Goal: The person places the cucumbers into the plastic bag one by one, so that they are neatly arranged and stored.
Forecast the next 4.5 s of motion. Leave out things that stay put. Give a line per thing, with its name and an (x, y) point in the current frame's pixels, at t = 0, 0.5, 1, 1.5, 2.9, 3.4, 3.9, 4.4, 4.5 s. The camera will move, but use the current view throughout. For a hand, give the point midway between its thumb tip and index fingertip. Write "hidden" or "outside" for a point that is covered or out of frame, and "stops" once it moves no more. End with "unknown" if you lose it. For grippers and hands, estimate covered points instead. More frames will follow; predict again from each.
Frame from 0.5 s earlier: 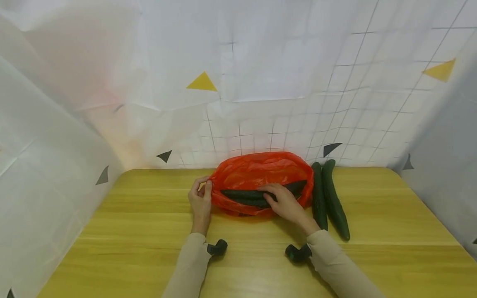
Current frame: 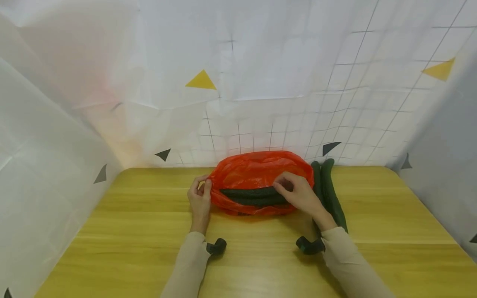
right hand: (279, 186) (304, 172) (318, 167) (327, 166) (334, 178) (334, 182) stops

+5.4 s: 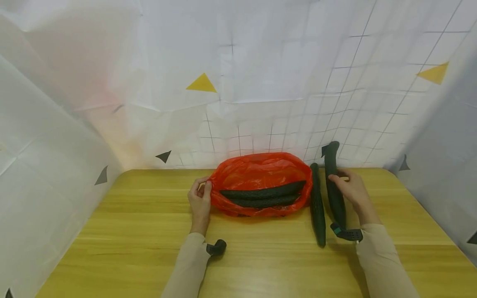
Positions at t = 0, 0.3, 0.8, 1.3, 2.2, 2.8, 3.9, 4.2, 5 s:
curved dark green cucumber: (333, 187) (334, 180) (337, 170) (339, 162) (343, 150) (338, 149) (327, 144) (318, 143) (294, 156)
right hand: (338, 173) (341, 167) (346, 159) (349, 153) (352, 148) (346, 148) (327, 151) (319, 152) (301, 163)

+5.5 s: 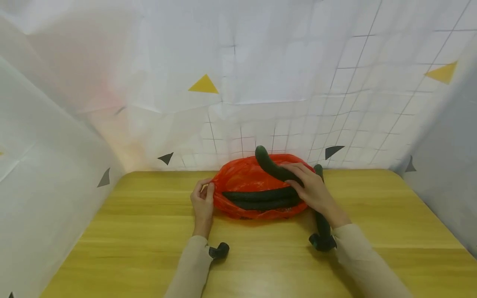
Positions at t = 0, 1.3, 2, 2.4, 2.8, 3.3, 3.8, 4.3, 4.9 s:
curved dark green cucumber: (281, 173) (265, 186) stops
right hand: (288, 175) (274, 184) stops

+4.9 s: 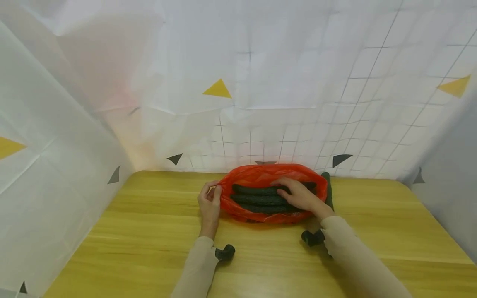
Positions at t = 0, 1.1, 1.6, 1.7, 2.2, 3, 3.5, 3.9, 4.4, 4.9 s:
straight dark green cucumber: (328, 213) (328, 213) (333, 216) (334, 216) (336, 216) (337, 216) (337, 216) (338, 216) (339, 213) (341, 206)
right hand: (279, 188) (338, 183) (342, 190) (342, 191) (340, 194) (341, 196) (342, 196) (344, 195) (345, 192) (350, 186)

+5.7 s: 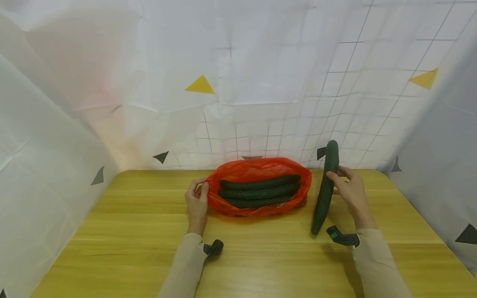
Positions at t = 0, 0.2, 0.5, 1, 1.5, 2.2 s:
straight dark green cucumber: (326, 187) (328, 183) (332, 176) (335, 167) (335, 160) (332, 156)
right hand: (338, 169) (341, 165) (344, 162) (348, 157) (345, 155) (341, 153)

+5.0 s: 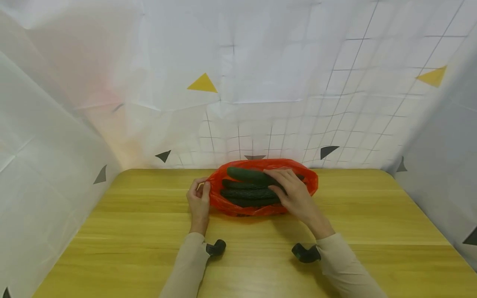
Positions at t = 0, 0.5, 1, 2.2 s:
straight dark green cucumber: (265, 177) (263, 182) (262, 188) (262, 193)
right hand: (272, 180) (268, 182) (264, 185) (260, 192)

